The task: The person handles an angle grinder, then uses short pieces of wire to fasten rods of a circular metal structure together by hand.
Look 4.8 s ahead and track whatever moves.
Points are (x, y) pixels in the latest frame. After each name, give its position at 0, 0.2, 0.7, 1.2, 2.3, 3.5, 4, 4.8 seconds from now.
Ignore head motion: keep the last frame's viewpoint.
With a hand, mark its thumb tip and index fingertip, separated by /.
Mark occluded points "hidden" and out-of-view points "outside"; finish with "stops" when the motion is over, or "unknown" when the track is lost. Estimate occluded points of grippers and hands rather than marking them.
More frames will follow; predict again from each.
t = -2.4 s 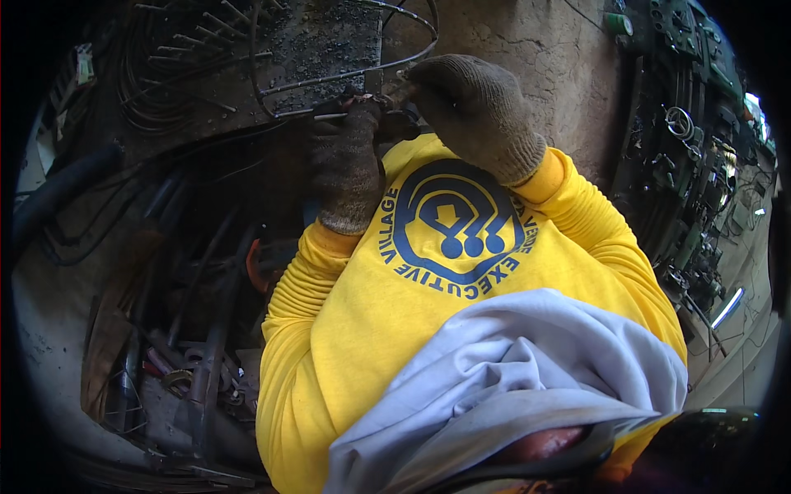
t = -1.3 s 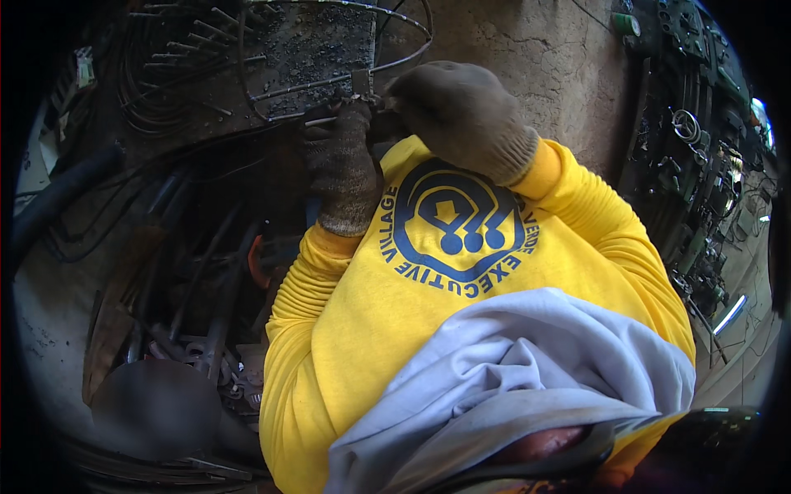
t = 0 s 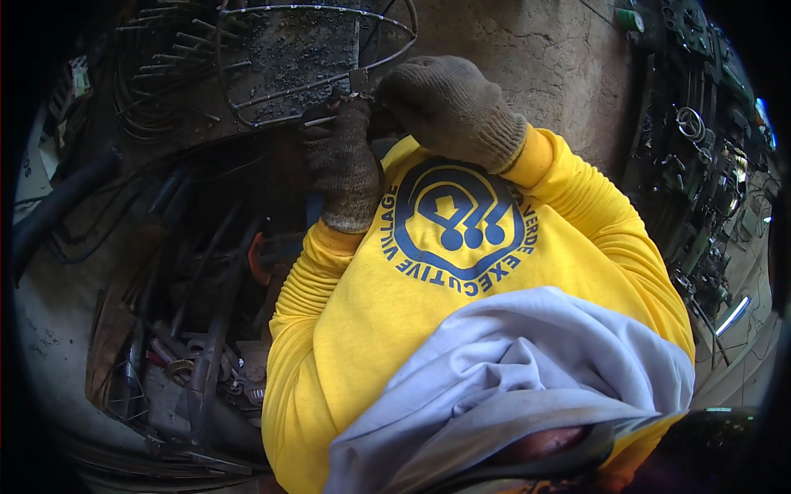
small flat metal gauge: (358, 84) (372, 90) (354, 90) (353, 88) (339, 96) (366, 108) (404, 73) hidden
small pale chalk stick: (372, 98) (402, 66) (376, 81) (364, 70) (369, 82) (408, 103) hidden hidden
left hand: (358, 124)/(361, 95) (373, 128)/(376, 101) (353, 141)/(348, 108) (363, 134)/(354, 105) (356, 134)/(343, 115) (364, 121)/(352, 115) (408, 85)/(406, 81) (444, 49)/(435, 42)
right hand: (389, 94)/(384, 85) (417, 82)/(411, 71) (397, 95)/(390, 81) (380, 89)/(373, 75) (389, 94)/(380, 81) (419, 110)/(409, 94) (444, 107)/(435, 82) (504, 80)/(493, 84)

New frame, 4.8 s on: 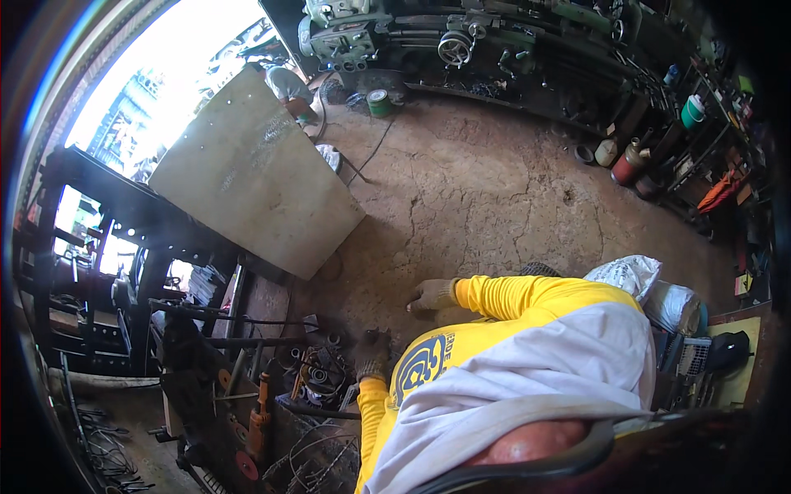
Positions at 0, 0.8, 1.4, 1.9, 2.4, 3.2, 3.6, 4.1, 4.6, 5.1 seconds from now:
small flat metal gauge: hidden hidden hidden hidden (301, 379) (286, 475) (301, 475) (312, 474) (306, 472) (304, 472)
small pale chalk stick: hidden hidden hidden hidden hidden hidden hidden hidden (295, 380) (297, 403)
left hand: (385, 333)/(381, 332) (378, 341)/(376, 341) (360, 321)/(359, 324) (352, 317)/(353, 321) (302, 384)/(303, 389) (293, 477)/(286, 483) (299, 480)/(281, 483) (307, 479)/(305, 479) (307, 478)/(303, 479) (306, 476)/(296, 479)
right hand: (410, 307)/(416, 310) (480, 290)/(474, 287) (416, 244)/(407, 242) (447, 244)/(441, 248) (411, 245)/(408, 248) (402, 246)/(397, 249) (361, 304)/(361, 301) (334, 332)/(335, 333) (290, 376)/(292, 381) (294, 399)/(296, 405)

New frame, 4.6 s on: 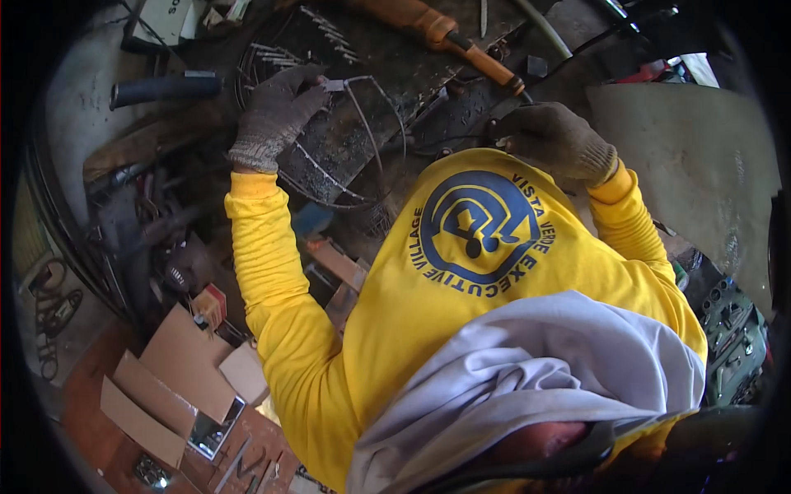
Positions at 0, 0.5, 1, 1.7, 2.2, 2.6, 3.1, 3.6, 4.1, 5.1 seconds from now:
small flat metal gauge: (332, 85) (332, 88) (323, 105) (335, 103) (343, 95) (342, 96) (341, 96) (312, 112) (340, 114) (343, 107)
small pale chalk stick: (502, 142) (464, 129) (446, 142) (405, 113) (371, 99) (374, 98) (376, 96) (379, 95) (358, 88) (357, 93)
left hand: (321, 91)/(319, 75) (324, 96)/(317, 70) (317, 105)/(311, 88) (333, 108)/(320, 94) (340, 104)/(329, 91) (343, 101)/(329, 90) (340, 99)/(326, 87) (309, 119)/(298, 109) (335, 120)/(314, 100) (334, 114)/(321, 103)
right hand: (511, 140)/(501, 130) (472, 132)/(460, 119) (455, 142)/(441, 134) (414, 118)/(402, 107) (378, 102)/(364, 93) (368, 100)/(344, 98) (413, 86)/(395, 73) (391, 97)/(380, 86) (373, 88)/(359, 80) (373, 91)/(358, 83)

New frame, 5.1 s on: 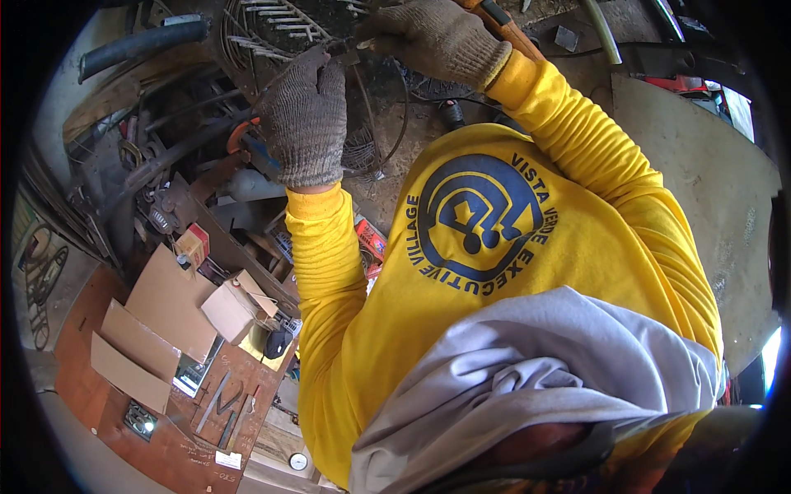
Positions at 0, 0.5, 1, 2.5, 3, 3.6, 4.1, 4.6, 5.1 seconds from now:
small flat metal gauge: (346, 58) (350, 67) (355, 76) (349, 57) (350, 55) (353, 56) (355, 68) (350, 73) (365, 84)
small pale chalk stick: (365, 44) (384, 48) (405, 52) hidden (369, 58) (383, 67) (394, 74) hidden hidden
left hand: (334, 66)/(320, 52) (341, 64)/(329, 51) (344, 76)/(331, 62) (340, 60)/(328, 48) (343, 59)/(329, 45) (347, 60)/(333, 52) (349, 70)/(331, 60) (351, 71)/(337, 59) (359, 82)/(344, 74)
right hand: (384, 45)/(367, 33) (384, 44)/(364, 42) (421, 54)/(403, 41) (382, 58)/(351, 56) (382, 57)/(362, 48) (423, 58)/(406, 44) (411, 79)/(395, 67) (394, 74)/(360, 70) (435, 85)/(413, 67)

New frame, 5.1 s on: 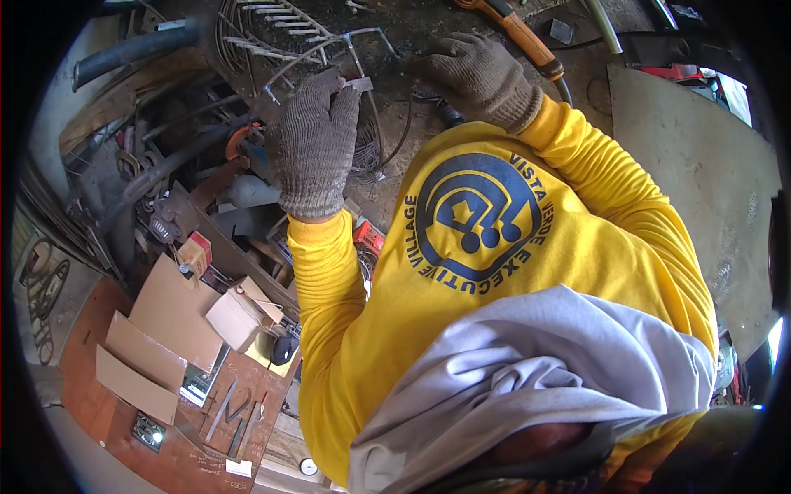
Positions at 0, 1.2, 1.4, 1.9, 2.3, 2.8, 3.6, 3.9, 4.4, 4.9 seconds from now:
small flat metal gauge: (358, 85) (369, 94) (369, 88) (377, 77) (384, 75) (399, 78) (414, 81) (413, 76) (414, 71) (411, 82)
small pale chalk stick: hidden hidden hidden hidden hidden (430, 82) (458, 74) (447, 85) (452, 76) (458, 68)
left hand: (352, 84)/(337, 76) (360, 96)/(346, 83) (360, 94)/(346, 81) (366, 86)/(356, 72) (377, 80)/(365, 67) (390, 80)/(381, 68) (408, 85)/(396, 66) (406, 79)/(395, 65) (406, 71)/(400, 63) (403, 83)/(392, 73)
right hand: (429, 83)/(406, 66) (436, 88)/(410, 76) (431, 100)/(403, 87) (422, 94)/(393, 84) (461, 90)/(437, 77) (456, 97)/(435, 84) (479, 94)/(461, 78) (468, 102)/(450, 87) (455, 91)/(430, 80) (476, 92)/(454, 75)

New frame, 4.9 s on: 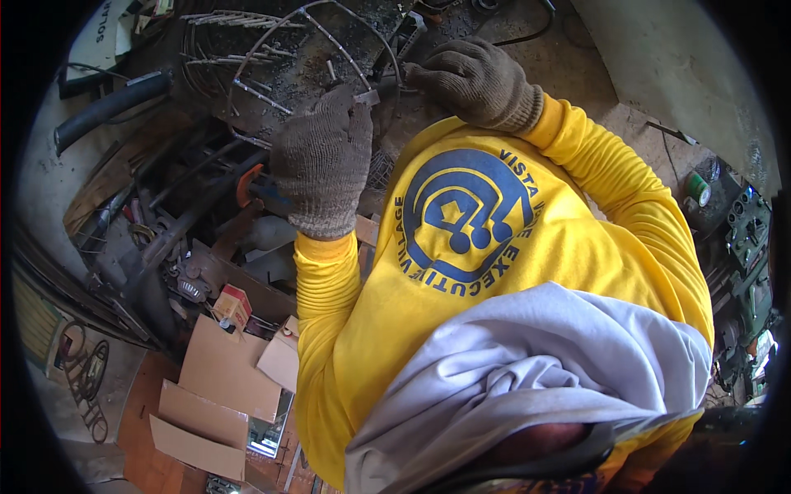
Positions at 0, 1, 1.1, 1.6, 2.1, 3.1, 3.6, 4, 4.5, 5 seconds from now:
small flat metal gauge: (366, 99) (345, 81) (349, 79) (359, 83) (356, 74) (333, 79) (309, 27) (314, 26) (323, 20) (322, 52)
small pale chalk stick: (409, 69) hidden hidden (395, 76) (381, 76) (397, 52) (366, 51) (372, 55) (379, 60) (425, 63)
left hand: (358, 102)/(346, 96) (338, 87)/(328, 83) (342, 84)/(332, 81) (353, 87)/(343, 79) (351, 78)/(341, 73) (321, 90)/(309, 85) (302, 39)/(284, 33) (312, 38)/(294, 36) (322, 33)/(301, 30) (309, 63)/(299, 60)
right hand: (436, 87)/(407, 78) (395, 85)/(365, 82) (400, 79)/(372, 73) (427, 95)/(402, 79) (415, 89)/(389, 77) (429, 72)/(401, 57) (399, 66)/(375, 55) (415, 69)/(393, 54) (408, 67)/(380, 61) (450, 80)/(437, 59)

